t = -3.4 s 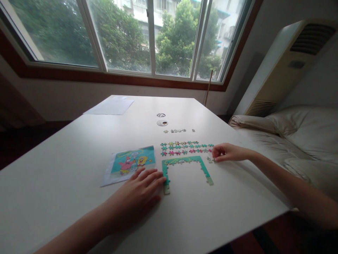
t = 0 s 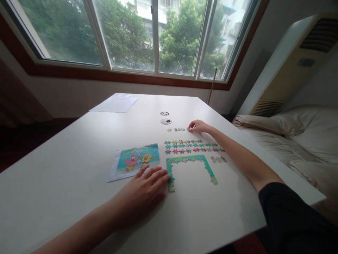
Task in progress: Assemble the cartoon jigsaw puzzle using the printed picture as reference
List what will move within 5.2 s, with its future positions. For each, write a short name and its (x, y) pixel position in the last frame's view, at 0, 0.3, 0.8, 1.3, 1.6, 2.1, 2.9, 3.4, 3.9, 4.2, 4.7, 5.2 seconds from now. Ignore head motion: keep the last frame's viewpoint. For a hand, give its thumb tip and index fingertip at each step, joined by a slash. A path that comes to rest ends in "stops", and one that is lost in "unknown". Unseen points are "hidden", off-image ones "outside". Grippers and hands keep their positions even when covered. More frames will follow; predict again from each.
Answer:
green and black puzzle piece: (188, 129) (200, 138) (221, 167) stops
light green puzzle piece: (183, 130) (183, 130) (183, 130) (183, 130) (183, 130) (188, 132) (228, 168) stops
green and yellow puzzle piece: (170, 130) (170, 130) (170, 130) (170, 130) (170, 130) (170, 130) (170, 130) (171, 130) (175, 133) (193, 146) (223, 150) (233, 164)
left hand: (161, 191)/(171, 179) (162, 191)/(172, 179) (164, 190)/(174, 179) (164, 190)/(174, 179) (163, 191)/(174, 179) (161, 192)/(172, 180) (165, 139)/(166, 138) (172, 130)/(170, 126) (176, 134)/(175, 132) (191, 149)/(189, 146) (181, 130)/(180, 129) unknown
right hand: (190, 131)/(190, 129) (201, 139)/(202, 138) (223, 168)/(224, 168) (207, 148)/(206, 148) (189, 131)/(186, 128) (188, 133)/(189, 132) (229, 168)/(230, 168) (225, 161)/(226, 162) (210, 160)/(210, 161) (197, 150)/(196, 150) (223, 152)/(227, 155) (234, 165)/(239, 168)

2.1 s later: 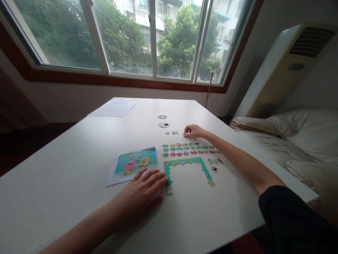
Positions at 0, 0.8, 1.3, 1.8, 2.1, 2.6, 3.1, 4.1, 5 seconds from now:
light green puzzle piece: (185, 135) (221, 169) stops
green and yellow puzzle piece: (167, 133) (167, 133) (168, 133) (172, 137) (188, 149) (217, 152) (227, 166) stops
green puzzle piece with black spot: (174, 133) (174, 133) (174, 133) (174, 133) (174, 133) hidden hidden (196, 148) (218, 173)
left hand: (158, 194)/(169, 182) (162, 143)/(163, 142) (169, 133)/(168, 130) (173, 137)/(172, 136) (187, 151)/(185, 149) (178, 134)/(177, 133) unknown
right hand: (185, 136)/(186, 135) (223, 170)/(224, 169) (219, 162)/(220, 164) (205, 162)/(205, 163) (192, 152)/(192, 152) (217, 154)/(221, 157) (228, 166)/(233, 169) (196, 150)/(199, 152) (216, 169)/(224, 173)

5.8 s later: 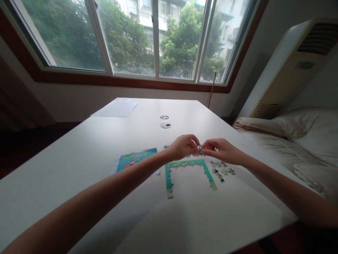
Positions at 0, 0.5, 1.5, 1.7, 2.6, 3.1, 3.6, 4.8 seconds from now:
light green puzzle piece: (224, 171) (224, 171) (224, 171) (224, 171) (224, 171) (224, 171) (225, 173) (183, 192)
pale green puzzle piece: (200, 149) (229, 176) (229, 181) stops
left hand: (199, 152)/(198, 148) (173, 173)/(177, 173) (165, 198)/(172, 198) (165, 201)/(171, 201) (163, 210)/(174, 205) stops
right hand: (202, 152)/(202, 154) (227, 176)/(233, 178) (224, 181)/(224, 176) (224, 163)/(224, 161) (236, 178)/(234, 174) (234, 175)/(235, 174) (227, 177)/(227, 175) (185, 198)/(186, 193)

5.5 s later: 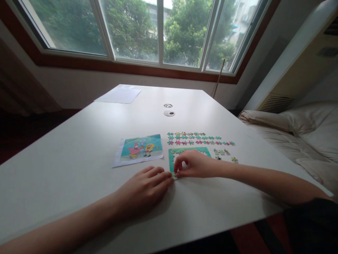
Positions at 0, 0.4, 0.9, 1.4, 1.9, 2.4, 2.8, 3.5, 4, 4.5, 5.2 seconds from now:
green puzzle piece with dark mark: (227, 152) (227, 152) (227, 152) (227, 152) (227, 152) (228, 152) (213, 151) (185, 172) (183, 174) (183, 174) (183, 170)
left hand: (166, 187)/(175, 183) (166, 186)/(175, 182) (170, 192)/(178, 187) (173, 198)/(183, 190) (176, 197)/(183, 190) (178, 195)/(184, 188) (178, 195)/(185, 188) (178, 195)/(183, 187) (177, 195)/(183, 188) (172, 196)/(179, 182) (164, 194)/(164, 167)
right hand: (178, 176)/(176, 175) (177, 178)/(177, 177) (224, 149)/(220, 150) (241, 163)/(236, 159) (235, 155)/(232, 151) (231, 156)/(232, 151) (215, 153)/(215, 150) (187, 174)/(187, 171) (186, 176)/(187, 175) (191, 177)/(186, 177) (192, 174)/(186, 174)

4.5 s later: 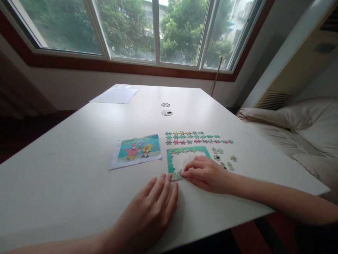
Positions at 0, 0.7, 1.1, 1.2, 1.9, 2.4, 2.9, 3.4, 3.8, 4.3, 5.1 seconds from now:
green and yellow puzzle piece: (233, 159) (233, 159) (233, 159) (233, 159) (232, 155) (203, 157) (185, 170) stops
left hand: (170, 199)/(177, 184) (162, 196)/(161, 169) (162, 201)/(161, 171) (166, 204)/(164, 173) (178, 210)/(183, 186) (179, 209)/(185, 191) (180, 206)/(186, 190) (178, 206)/(185, 190) (178, 206)/(186, 190) (188, 201)/(194, 188) (190, 204)/(194, 188)
right hand: (188, 179)/(184, 178) (189, 175)/(184, 175) (189, 176)/(182, 176) (190, 176)/(183, 174) (236, 160)/(235, 156) (207, 158)/(206, 157) (190, 171)/(188, 171) (191, 171)/(187, 173) (224, 150)/(220, 150) (226, 150)/(225, 149) (213, 149)/(212, 147)

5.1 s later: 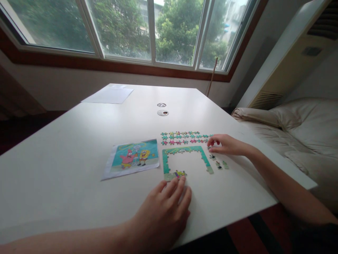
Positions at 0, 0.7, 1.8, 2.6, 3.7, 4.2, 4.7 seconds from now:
green and black puzzle piece: (212, 157) (212, 157) (212, 157) (206, 161) (192, 173) stops
green patterned puzzle piece: (210, 149) (186, 172) stops
left hand: (188, 209)/(191, 192) (187, 209)/(190, 192) (188, 208)/(191, 191) (191, 220)/(195, 198) stops
right hand: (210, 151)/(209, 148) (188, 174)/(188, 172) (220, 163)/(220, 162) (208, 164)/(210, 161) (195, 174)/(194, 174) (195, 175)/(194, 177) (220, 149)/(217, 147)

